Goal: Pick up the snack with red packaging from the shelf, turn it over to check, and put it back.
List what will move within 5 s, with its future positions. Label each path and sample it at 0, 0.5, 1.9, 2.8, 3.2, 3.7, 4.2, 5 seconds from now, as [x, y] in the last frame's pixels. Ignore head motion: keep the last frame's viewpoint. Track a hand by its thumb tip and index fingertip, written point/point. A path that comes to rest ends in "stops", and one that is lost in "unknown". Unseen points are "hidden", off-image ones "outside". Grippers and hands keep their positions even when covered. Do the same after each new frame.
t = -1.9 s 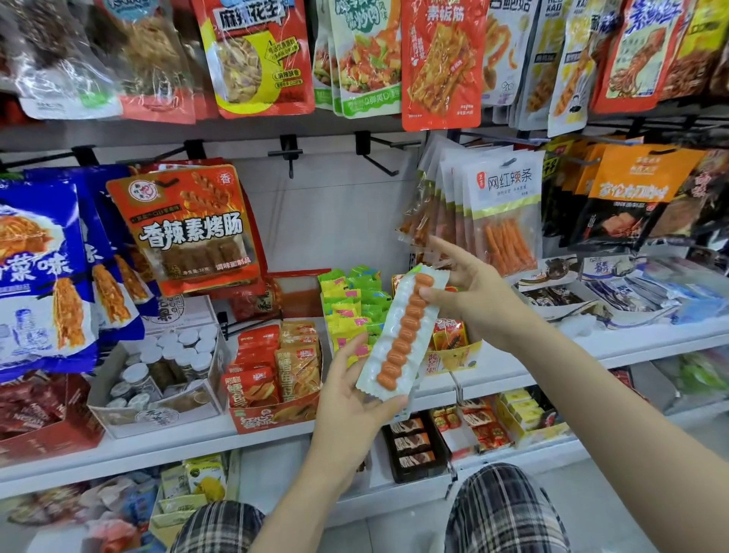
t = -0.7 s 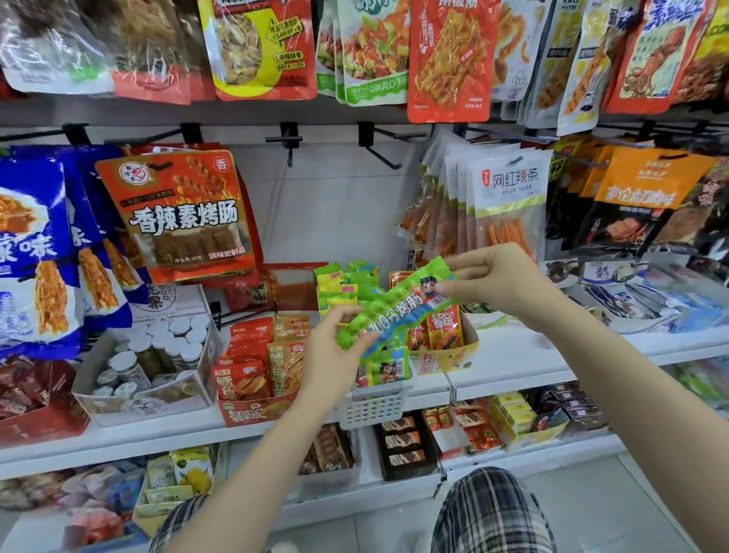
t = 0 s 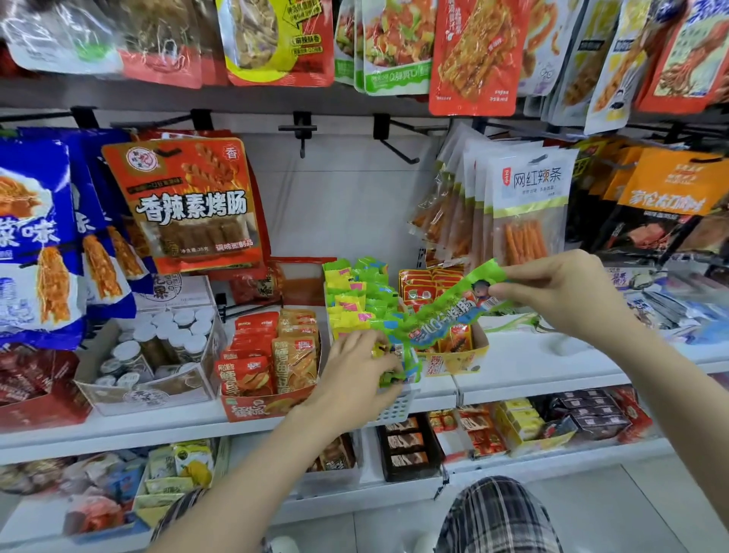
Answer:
green sausage snack packet: [447, 309] [391, 349] hidden hidden hidden hidden hidden hidden
green sausage snack packet: hidden hidden [426, 288] [416, 310] [414, 317] [421, 320] [426, 316] [446, 296]
left hand: [405, 379]/[402, 363] [392, 374]/[402, 367] [368, 317]/[379, 309] [354, 338]/[377, 343] [375, 359]/[374, 339] [404, 389]/[389, 339] [396, 353]/[414, 343] [396, 342]/[384, 304]
right hand: [492, 292]/[494, 275] [396, 350]/[400, 344] [458, 232]/[459, 236] [456, 257]/[455, 255] [460, 268]/[453, 262] [448, 282]/[446, 245] [446, 282]/[453, 245] [483, 267]/[483, 258]

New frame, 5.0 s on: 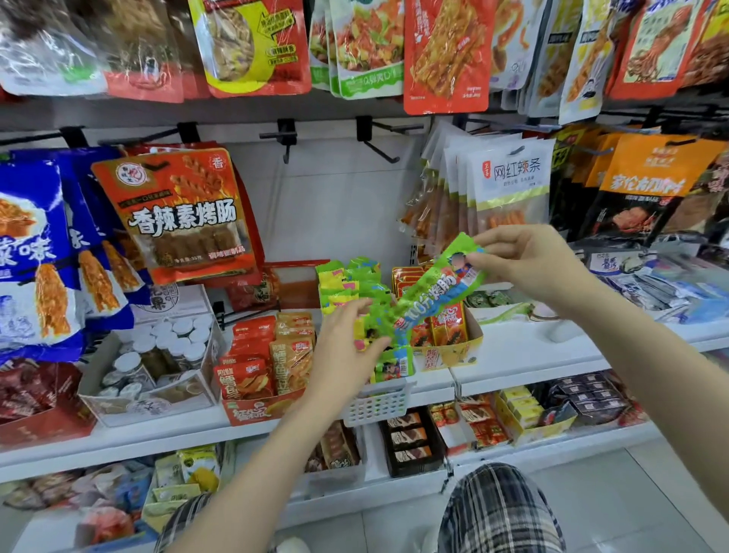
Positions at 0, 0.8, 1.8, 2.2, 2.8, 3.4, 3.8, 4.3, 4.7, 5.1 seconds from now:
green sausage snack packet: [433, 288] [440, 296] [390, 334] hidden hidden hidden hidden hidden hidden hidden
green sausage snack packet: hidden hidden hidden [399, 322] [419, 275] [406, 281] [413, 294] [412, 297] [415, 306] [456, 271]
left hand: [388, 336]/[375, 300] [391, 369]/[393, 349] [387, 363]/[384, 355] [397, 367]/[388, 341] [399, 327]/[391, 319] [361, 315]/[386, 318] [400, 343]/[390, 324] [388, 331]/[381, 312] [392, 346]/[382, 333] [367, 321]/[364, 292]
right hand: [466, 258]/[466, 249] [473, 266]/[474, 257] [401, 336]/[402, 322] [410, 301]/[416, 304] [449, 227]/[448, 227] [445, 239]/[447, 234] [447, 234]/[426, 235] [436, 261]/[428, 241] [446, 253]/[424, 237] [474, 256]/[470, 251]

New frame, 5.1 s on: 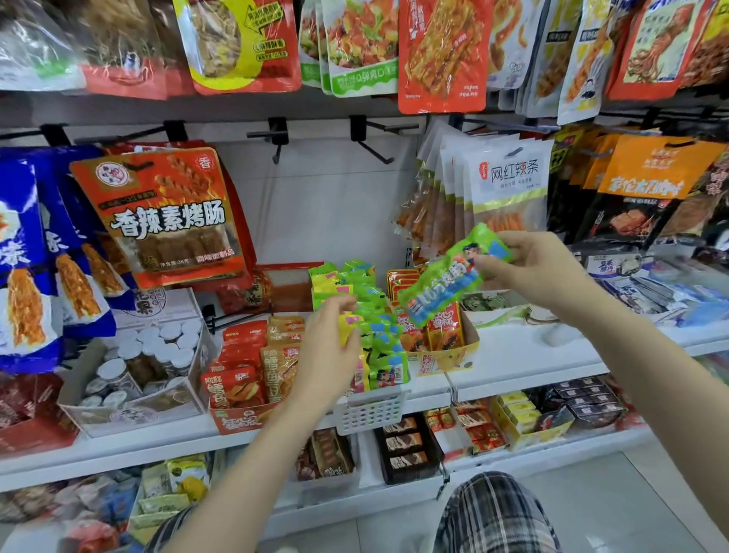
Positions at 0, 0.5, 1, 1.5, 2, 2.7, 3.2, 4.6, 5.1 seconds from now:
green sausage snack packet: [452, 276] [451, 296] [388, 337] [381, 342] hidden hidden hidden hidden hidden
green sausage snack packet: hidden hidden hidden hidden [379, 336] [435, 289] [419, 287] [392, 295] [403, 302]
left hand: [361, 327]/[358, 297] [391, 381]/[389, 344] [376, 381]/[386, 351] [371, 380]/[382, 349] [375, 381]/[380, 350] [410, 368]/[383, 318] [383, 336]/[399, 325] [371, 325]/[384, 324] [384, 335]/[379, 314]
right hand: [471, 261]/[466, 255] [471, 282]/[464, 272] [377, 332]/[379, 313] [377, 335]/[379, 337] [374, 335]/[384, 326] [466, 223]/[465, 219] [455, 226]/[453, 222] [438, 251]/[431, 238] [461, 240]/[435, 246]

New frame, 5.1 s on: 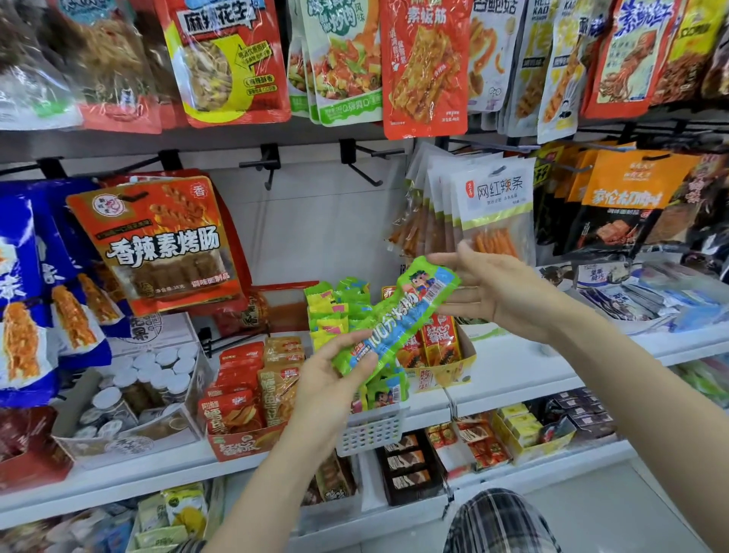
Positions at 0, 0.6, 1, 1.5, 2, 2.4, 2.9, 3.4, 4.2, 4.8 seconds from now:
green sausage snack packet: [396, 320] [454, 317] [406, 329] [377, 355] hidden hidden hidden hidden hidden hidden
green sausage snack packet: hidden hidden hidden hidden [381, 346] [414, 300] [444, 286] [419, 293] [409, 322] [395, 308]
left hand: [379, 354]/[374, 333] [387, 401]/[374, 341] [387, 405]/[385, 368] [386, 393]/[383, 367] [388, 393]/[382, 369] [390, 393]/[375, 345] [374, 329]/[371, 317] [388, 347]/[384, 344] [389, 365]/[377, 343] [373, 342]/[401, 339]
right hand: [450, 258]/[426, 264] [477, 300]/[477, 272] [418, 308]/[411, 282] [377, 355]/[379, 348] [382, 352]/[386, 344] [425, 262]/[430, 261] [471, 238]/[478, 239] [450, 235]/[458, 235] [430, 255]/[417, 250] [421, 268]/[414, 244]

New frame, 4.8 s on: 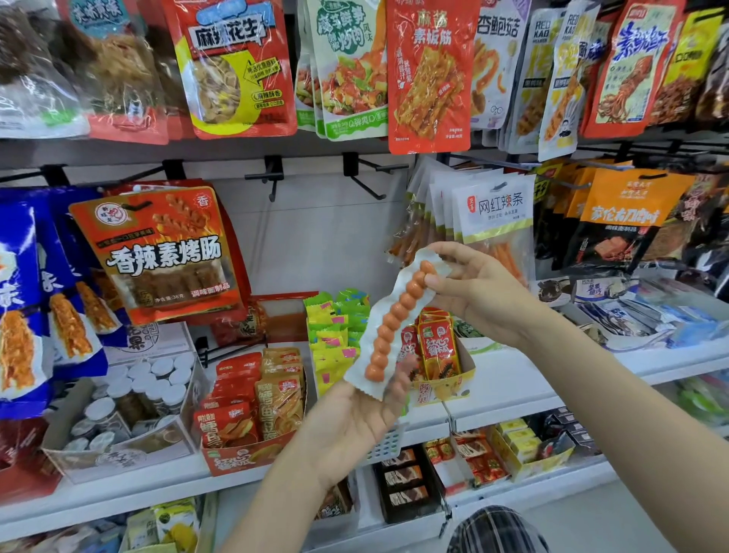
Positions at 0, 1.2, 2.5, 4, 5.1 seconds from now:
green sausage snack packet: hidden hidden [371, 357] [411, 308] [360, 374]
left hand: [375, 356]/[403, 353] [383, 411]/[386, 369] [378, 406]/[381, 374] [382, 363]/[369, 330] [333, 331]/[335, 336]
right hand: [424, 282]/[416, 258] [420, 301]/[416, 281] [375, 364]/[375, 354] [446, 261]/[441, 265] [408, 409]/[395, 408]

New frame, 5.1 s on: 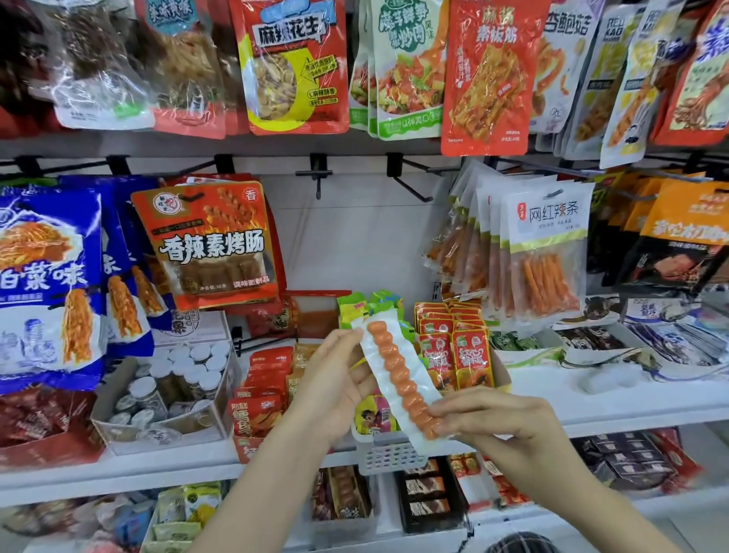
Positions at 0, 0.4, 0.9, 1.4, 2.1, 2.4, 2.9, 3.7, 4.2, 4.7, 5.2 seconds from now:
green sausage snack packet: [401, 381] [397, 392] [442, 406] [494, 397] [518, 397] [522, 400] [518, 395] stops
green sausage snack packet: hidden hidden hidden hidden hidden hidden hidden [402, 353] [434, 314] [451, 315] [428, 322]
left hand: [370, 333]/[371, 338] [364, 330]/[366, 343] [437, 369]/[420, 344] [480, 365]/[468, 345] [421, 369]/[419, 357] [401, 370]/[403, 350] [399, 377]/[399, 360] [406, 385]/[405, 374] [411, 374]/[401, 346] [433, 364]/[424, 348] [388, 352]/[402, 358]
right hand: [447, 422]/[433, 420] [427, 453]/[412, 439] [440, 409]/[457, 359] [511, 398]/[500, 378] [525, 397]/[530, 390] [527, 379]/[518, 369] [426, 372]/[422, 360] [400, 354]/[406, 341] [447, 283]/[464, 280] [481, 270]/[495, 267] [461, 278]/[462, 269]

